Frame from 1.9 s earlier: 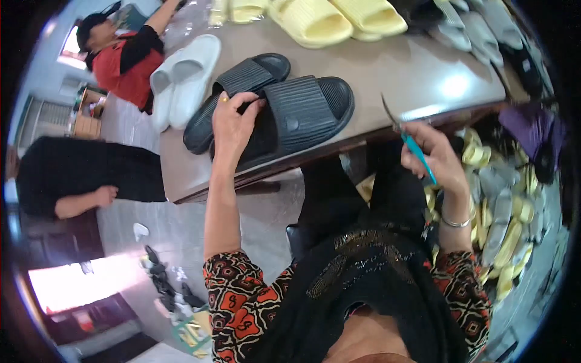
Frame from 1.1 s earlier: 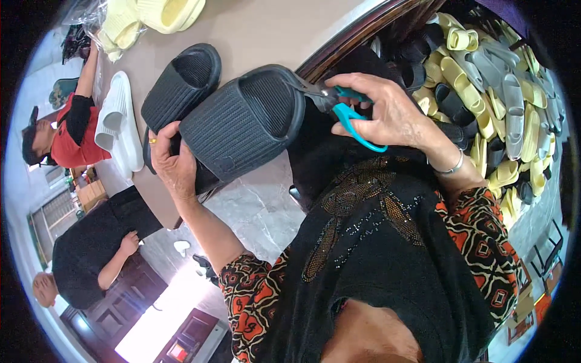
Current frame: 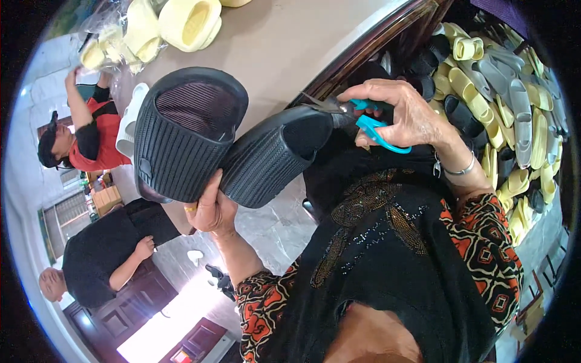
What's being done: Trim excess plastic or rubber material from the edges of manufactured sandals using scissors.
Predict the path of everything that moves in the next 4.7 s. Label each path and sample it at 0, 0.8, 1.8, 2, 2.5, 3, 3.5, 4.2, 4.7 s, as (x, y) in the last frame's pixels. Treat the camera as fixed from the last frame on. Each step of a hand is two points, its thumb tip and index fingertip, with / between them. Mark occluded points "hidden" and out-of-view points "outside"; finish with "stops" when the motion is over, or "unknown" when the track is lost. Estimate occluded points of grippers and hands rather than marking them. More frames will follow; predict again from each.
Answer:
teal-handled scissors: (354, 113) (373, 130) (369, 76) (361, 77) (351, 101) (359, 74) (390, 41) (434, 36) (435, 20)
black ribbed sandal: (271, 159) (278, 172) (278, 176) (293, 161) (307, 166) (300, 156) (306, 110) (334, 75) (321, 58)
black ribbed sandal: (186, 136) (185, 147) (205, 117) (210, 126) (228, 153) (220, 125) (211, 107) (241, 108) (239, 76)
left hand: (215, 182)/(216, 169) (229, 188)/(215, 178) (215, 183)/(204, 175) (243, 176)/(236, 165) (263, 183)/(263, 171) (244, 171)/(245, 160) (191, 126)/(185, 117) (196, 100)/(171, 87) (177, 106)/(167, 105)
right hand: (363, 135)/(345, 96) (379, 149)/(361, 116) (371, 114)/(349, 67) (357, 114)/(339, 59) (352, 127)/(336, 82) (352, 110)/(341, 69) (375, 54)/(370, 35) (426, 38)/(424, 32) (418, 27)/(415, 16)

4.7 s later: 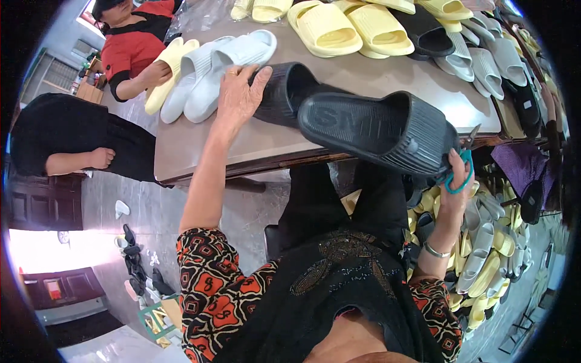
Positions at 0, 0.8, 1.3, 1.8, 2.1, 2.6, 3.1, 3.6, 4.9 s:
teal-handled scissors: (465, 157) (455, 137) (428, 145) (431, 159) (466, 167) (520, 49) (461, 57) (335, 75) (376, 106)
black ribbed sandal: (379, 132) (386, 119) (373, 122) (381, 129) (407, 124) hidden hidden hidden hidden
black ribbed sandal: (290, 93) (308, 107) (306, 102) (317, 105) (330, 90) outside hidden hidden hidden
light gray ribbed sandal: (229, 65) (229, 65) (229, 65) (229, 65) (229, 65) (252, 63) (252, 107) (255, 118) (308, 102)
left hand: (271, 75)/(253, 66) (297, 94)/(285, 76) (293, 106)/(278, 77) (295, 106)/(283, 81) (261, 91)/(259, 80) (249, 61)/(248, 60) (271, 128)/(267, 121) (258, 147)/(255, 140) (255, 102)/(250, 90)
right hand: (453, 155)/(454, 147) (441, 132)/(449, 124) (413, 139)/(426, 132) (416, 154)/(417, 145) (457, 160)/(452, 148) (517, 39)/(515, 31) (454, 42)/(453, 32) (329, 89)/(334, 74) (364, 118)/(371, 93)

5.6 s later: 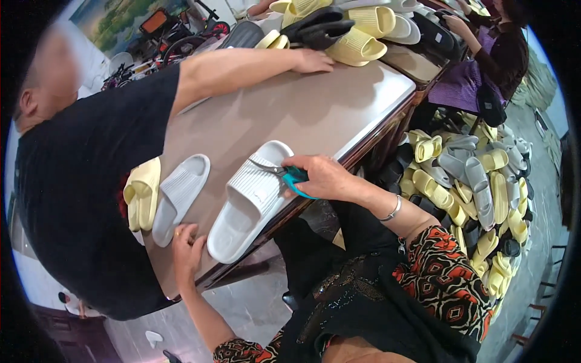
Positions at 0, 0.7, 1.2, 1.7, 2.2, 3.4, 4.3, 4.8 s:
teal-handled scissors: (289, 174) (317, 160) (333, 169) (345, 170) (328, 173) (362, 158) (334, 182) (320, 196)
light gray ribbed sandal: (251, 200) (251, 200) (251, 200) (251, 182) hidden (290, 157) stops
light gray ribbed sandal: (181, 197) (181, 197) (181, 197) (181, 197) (181, 197) (181, 197) (207, 230) (218, 233)
left hand: (202, 236)/(197, 230) outside/(250, 359) (240, 206)/(235, 198) (263, 201)/(255, 184) unknown
right hand: (289, 191)/(288, 164) (315, 177)/(311, 153) (332, 184)/(329, 160) (339, 184)/(343, 157) (328, 188)/(329, 157) (353, 165)/(358, 145) (345, 187)/(330, 162) (336, 200)/(320, 180)

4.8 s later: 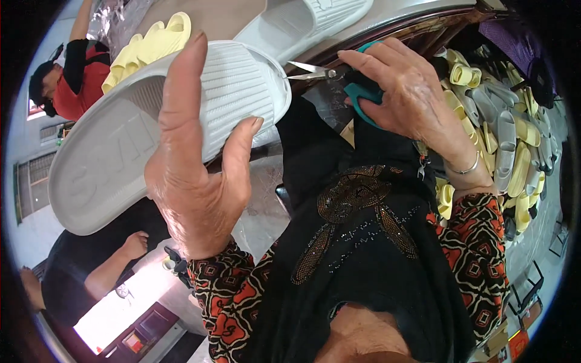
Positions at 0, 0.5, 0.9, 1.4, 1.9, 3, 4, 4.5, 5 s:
teal-handled scissors: (345, 77) (340, 78) (333, 71) (332, 75) (388, 68) (402, 21) outside outside (432, 20)
light gray ribbed sandal: (304, 20) (304, 20) (304, 20) (304, 20) (304, 20) (304, 20) (335, 8) outside (359, 25)
light gray ribbed sandal: (172, 127) (176, 125) (176, 124) (173, 122) (187, 78) (209, 104) (250, 69) (277, 60) (264, 59)
left hand: (250, 121)/(196, 46) (260, 123)/(223, 45) (260, 125)/(240, 44) (262, 124)/(251, 51) (168, 106)/(96, 81) (158, 144)/(174, 137) (169, 102)/(170, 84) (211, 81)/(211, 63) (176, 80)/(198, 56)
right hand: (367, 90)/(349, 52) (362, 93)/(345, 55) (359, 92)/(346, 53) (359, 96)/(349, 59) (380, 92)/(382, 55) (390, 28)/(393, 11) outside outside (422, 17)/(418, 12)

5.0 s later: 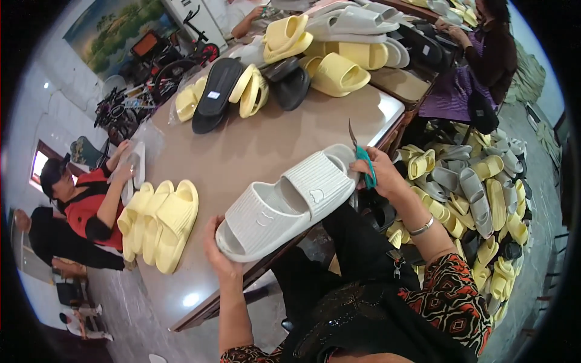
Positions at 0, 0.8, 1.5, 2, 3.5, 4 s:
teal-handled scissors: (361, 156) (401, 16) (381, 147) (311, 216) (309, 185) (335, 175)
light gray ribbed sandal: (316, 184) outside hidden hidden hidden hidden
light gray ribbed sandal: (261, 221) outside hidden hidden hidden hidden
pale yellow ribbed sandal: (176, 224) (176, 224) (204, 244) (264, 197) stops
gray slide sandal: hidden (100, 225) (100, 225) (100, 225) (120, 231) (100, 262)
left hand: (203, 232)/(216, 216) (227, 226)/(231, 222) (217, 249)/(191, 235) (238, 220)/(234, 211) (135, 244)/(129, 243) (125, 289)/(115, 286)
right hand: (353, 159)/(352, 154) (393, 2)/(391, 6) (369, 150)/(368, 137) (311, 221)/(299, 209) (306, 186)/(299, 181) (329, 179)/(322, 171)

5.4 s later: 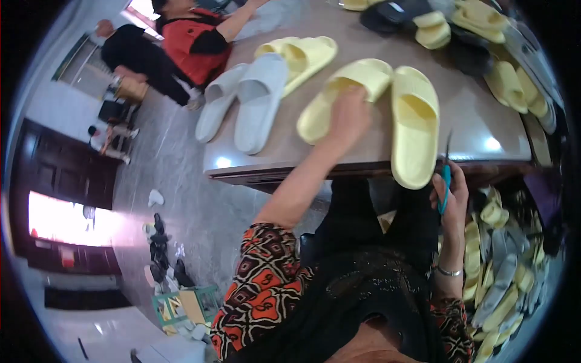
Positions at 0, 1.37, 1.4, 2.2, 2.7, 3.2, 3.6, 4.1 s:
teal-handled scissors: (446, 172) (426, 85) (427, 88) (454, 104) (461, 106) (459, 107) (452, 117) (434, 157)
pale yellow ribbed sandal: (415, 125) (415, 125) (415, 125) (400, 126) (408, 125) (398, 127) (403, 140) (399, 136)
pale yellow ribbed sandal: (345, 95) (356, 110) (355, 110) (359, 103) (403, 58) (397, 61) (406, 78) (387, 72)
left hand: (364, 106)/(363, 100) (365, 95)/(365, 68) (363, 95)/(363, 67) (359, 126)/(345, 112) (377, 103)/(376, 86) (353, 88)/(359, 79) (366, 104)/(369, 87) (347, 98)/(354, 85)
right hand: (436, 174)/(444, 162) (420, 107)/(433, 81) (420, 106)/(435, 82) (446, 109)/(456, 100) (452, 106)/(459, 98) (450, 108)/(457, 98) (442, 121)/(449, 103) (424, 169)/(435, 144)

